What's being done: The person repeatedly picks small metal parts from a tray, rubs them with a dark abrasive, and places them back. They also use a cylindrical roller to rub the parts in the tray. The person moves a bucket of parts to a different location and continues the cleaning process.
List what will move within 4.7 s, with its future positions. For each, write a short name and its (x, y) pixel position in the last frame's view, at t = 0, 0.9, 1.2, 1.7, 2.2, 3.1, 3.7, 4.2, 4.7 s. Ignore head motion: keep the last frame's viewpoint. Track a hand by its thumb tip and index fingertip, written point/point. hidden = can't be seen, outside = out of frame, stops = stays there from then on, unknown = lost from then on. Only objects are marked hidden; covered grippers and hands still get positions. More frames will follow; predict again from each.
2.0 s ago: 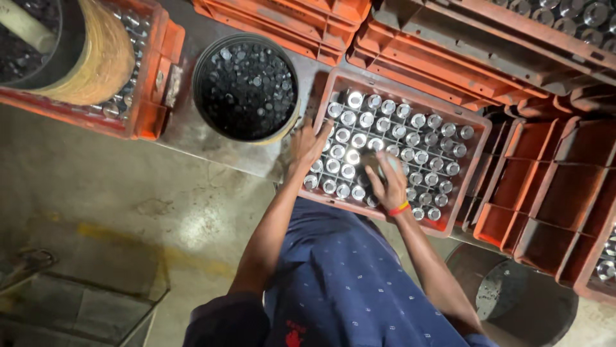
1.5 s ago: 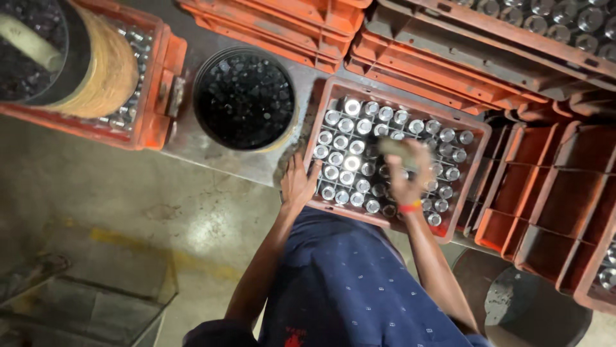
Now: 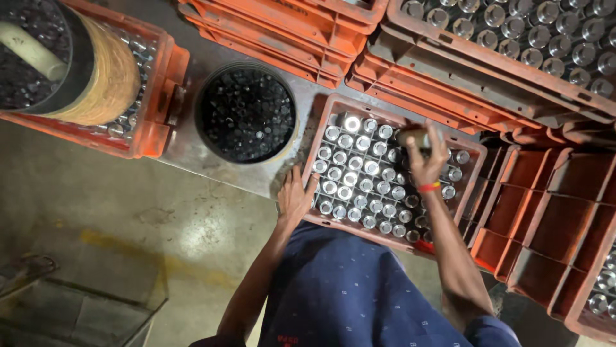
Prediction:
cream cylindrical roller: (416, 138) (367, 143) (384, 146) (374, 119) (390, 153) (353, 189) (346, 205) (383, 193) (367, 184)
left hand: (317, 175)/(300, 165) (326, 175)/(310, 164) (328, 176)/(311, 164) (328, 173)/(308, 167) (324, 170)/(309, 167) (321, 167)/(310, 163) (316, 165)/(307, 162) (318, 172)/(312, 170) (328, 189)/(308, 178)
right hand: (417, 131)/(435, 115) (358, 142)/(366, 126) (382, 141)/(399, 123) (372, 119)/(385, 105) (372, 157)/(389, 141) (348, 191)/(358, 177) (342, 212)/(350, 199) (379, 199)/(400, 182) (365, 187)/(385, 166)

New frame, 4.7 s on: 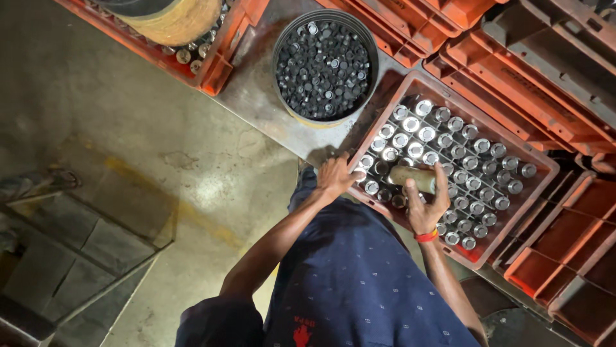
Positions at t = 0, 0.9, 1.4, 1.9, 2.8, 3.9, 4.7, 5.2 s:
cream cylindrical roller: (413, 178) (384, 183) (405, 167) (405, 143) (435, 122) (389, 199) (371, 201) (384, 202)
left hand: (364, 175)/(346, 159) (350, 153)/(353, 156) (356, 164)/(355, 160) (356, 171)/(357, 157) (353, 156)/(354, 154) (406, 190)/(403, 186) (379, 190)/(373, 179) (384, 187)/(381, 182)
right hand: (410, 181)/(437, 164) (371, 185)/(384, 173) (395, 171)/(412, 163) (408, 145)/(418, 133) (424, 124)/(452, 110) (443, 185)/(451, 169) (421, 204)/(424, 188) (397, 211)/(416, 174)

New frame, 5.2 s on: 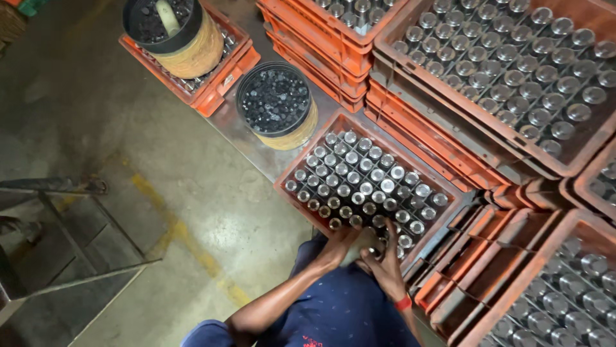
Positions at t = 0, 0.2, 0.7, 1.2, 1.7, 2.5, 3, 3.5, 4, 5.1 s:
cream cylindrical roller: (358, 245) (356, 225) (346, 145) (302, 203) (281, 106) (275, 102) stops
taped bucket of black caps: (275, 103) (275, 103) (275, 103) (275, 103) (275, 103) (275, 103) (275, 103) (275, 103) (275, 103) (308, 143)
orange crate of capped metal parts: (367, 191) (367, 191) (367, 191) (367, 191) (367, 191) (384, 202) (381, 200) (382, 202) (382, 202) (351, 166)
left hand: (357, 229)/(360, 228) (346, 213)/(348, 205) (313, 183)/(321, 186) (347, 224)/(350, 219) (306, 131)/(316, 114) (324, 180)/(318, 176) (322, 178)/(316, 175) (321, 181)/(315, 177) (322, 180)/(315, 176) (242, 159)/(238, 152)
right hand: (364, 251)/(387, 220) (358, 229)/(368, 207) (364, 173)/(372, 158) (402, 226)/(416, 216) (449, 244)/(471, 240) (448, 239)/(453, 246) (446, 239)/(448, 244) (447, 240)/(447, 248) (447, 239)/(450, 245) (346, 209)/(347, 208)

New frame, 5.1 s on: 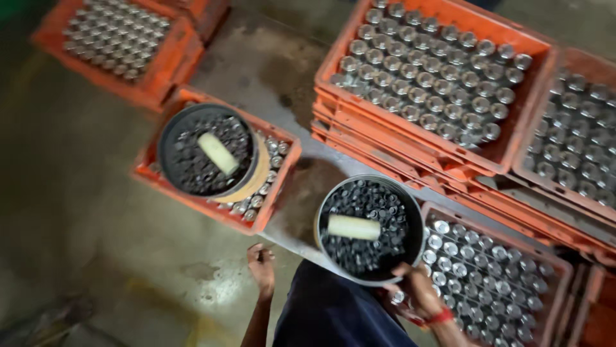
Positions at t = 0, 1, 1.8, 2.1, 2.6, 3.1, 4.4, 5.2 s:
taped bucket of black caps: (370, 229) (443, 70) stops
taped bucket of dark grey caps: (212, 152) (212, 152) (212, 152) (212, 152) (212, 152) (212, 152) (212, 152) (513, 286)
orange crate of metal parts with holes: (218, 162) (218, 162) (229, 171) (241, 191) (289, 228) (357, 246) (494, 281) (494, 281)
left hand: (266, 239)/(259, 233) (198, 234)/(187, 233) (187, 131)/(186, 135) (191, 148)/(191, 151) (237, 201)/(240, 199) (287, 205)/(290, 201) (435, 254)/(411, 227) (466, 306)/(440, 266)
right hand: (398, 268)/(397, 265) (427, 153)/(450, 132) (274, 179)/(280, 188) (289, 204)/(292, 214) (354, 233)/(349, 245) (444, 269)/(437, 277) outside (550, 343)/(568, 303)

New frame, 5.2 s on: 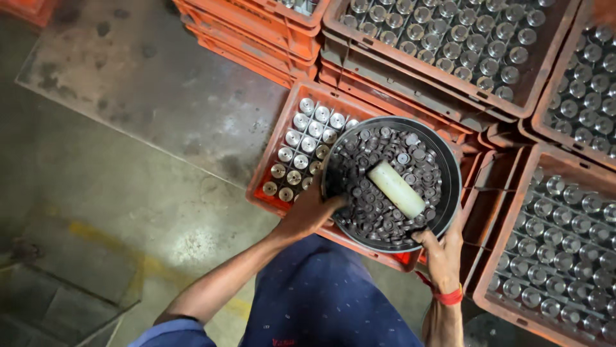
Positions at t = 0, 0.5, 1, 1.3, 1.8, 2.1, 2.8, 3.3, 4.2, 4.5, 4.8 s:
taped bucket of black caps: outside outside outside outside (264, 18) (246, 108) (228, 113) stops
taped bucket of dark grey caps: (391, 184) (277, 141) (155, 103) (161, 97) (150, 80) (143, 85) stops
handful of small black caps: hidden hidden hidden hidden hidden hidden hidden (279, 121) (362, 250) (347, 239) (344, 232)
left hand: (341, 202)/(330, 173) (221, 200)/(219, 180) (154, 136)/(141, 131) (171, 130)/(162, 133) (161, 123)/(160, 132) (168, 168)/(172, 166) (187, 190)/(193, 188) (196, 178)/(201, 175) (357, 227)/(378, 229) (341, 218)/(367, 216) (339, 208)/(366, 210)
right hand: (421, 234)/(442, 198) (341, 191)/(364, 129) outside outside (338, 146)/(331, 121) (299, 168)/(286, 154) (235, 120)/(244, 115) (274, 100)/(271, 103) (394, 242)/(396, 233) (392, 265)/(392, 255) (390, 272)/(393, 264)

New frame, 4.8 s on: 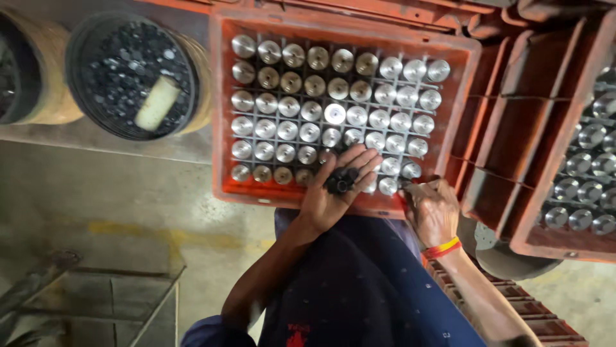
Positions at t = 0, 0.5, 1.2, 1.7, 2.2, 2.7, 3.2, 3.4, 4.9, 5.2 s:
handful of small black caps: (342, 180) (343, 173) (337, 174) (336, 165) (338, 169) (333, 164) (338, 158) (344, 158) (341, 157) hidden
left hand: (328, 154)/(363, 145) (337, 145)/(373, 137) (326, 149)/(360, 138) (324, 140)/(358, 129) (330, 144)/(363, 137) (326, 140)/(359, 132) (329, 132)/(363, 122) (331, 134)/(367, 121) (342, 139)/(364, 131) (359, 157)/(373, 141)
right hand: (406, 203)/(408, 193) (359, 178)/(364, 163) (423, 177)/(429, 167) (408, 170)/(419, 158) (368, 180)/(375, 177) (438, 161)/(442, 148) (409, 149)/(419, 134) (362, 178)/(372, 163) (428, 120)/(427, 110) (392, 156)/(392, 141)

